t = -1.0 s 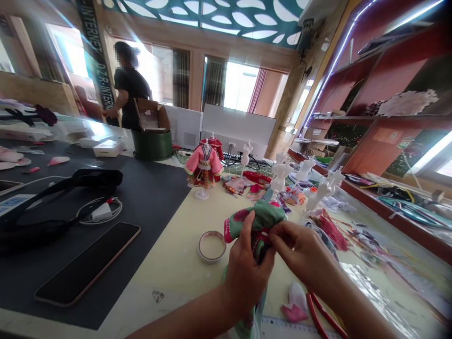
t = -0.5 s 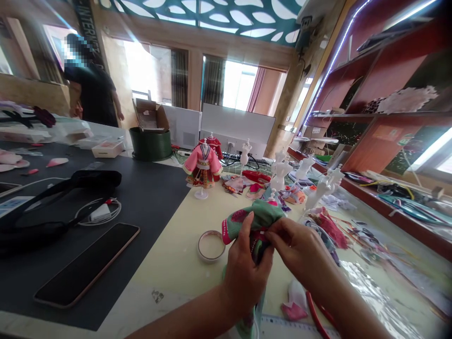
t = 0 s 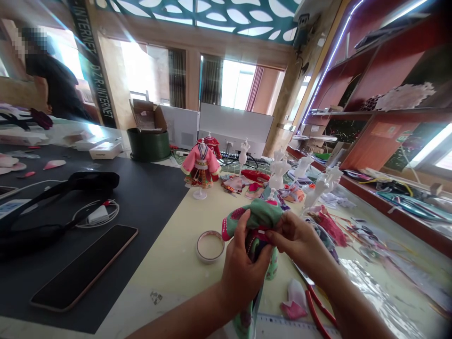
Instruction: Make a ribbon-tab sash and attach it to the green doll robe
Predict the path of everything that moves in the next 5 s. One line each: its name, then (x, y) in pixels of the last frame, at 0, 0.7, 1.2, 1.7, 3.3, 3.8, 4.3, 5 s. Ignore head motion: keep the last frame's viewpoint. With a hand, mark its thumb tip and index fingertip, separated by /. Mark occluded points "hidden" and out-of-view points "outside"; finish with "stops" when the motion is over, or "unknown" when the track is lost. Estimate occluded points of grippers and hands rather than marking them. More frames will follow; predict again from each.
green doll robe on mini mannequin: (254, 237) (256, 236) (257, 240) (252, 238) (284, 255) (262, 252) (258, 251) (259, 249)
left hand: (266, 244)/(247, 213) (266, 244)/(243, 211) (258, 227)/(238, 203) (253, 224)/(241, 204) (263, 247)/(252, 213) (262, 242)/(259, 204) (251, 241)/(251, 203) (224, 251)/(215, 242)
right hand: (266, 231)/(279, 232) (266, 231)/(274, 229) (264, 231)/(270, 226) (257, 229)/(263, 225) unknown

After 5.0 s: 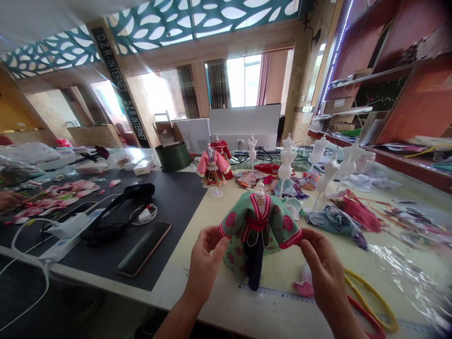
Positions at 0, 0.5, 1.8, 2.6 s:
left hand: (226, 233)/(222, 228) (218, 216)/(218, 217) (215, 221)/(206, 211) (232, 254)/(230, 244)
right hand: (301, 237)/(299, 229) (308, 225)/(304, 225) (310, 230)/(314, 220) (280, 248)/(277, 241)

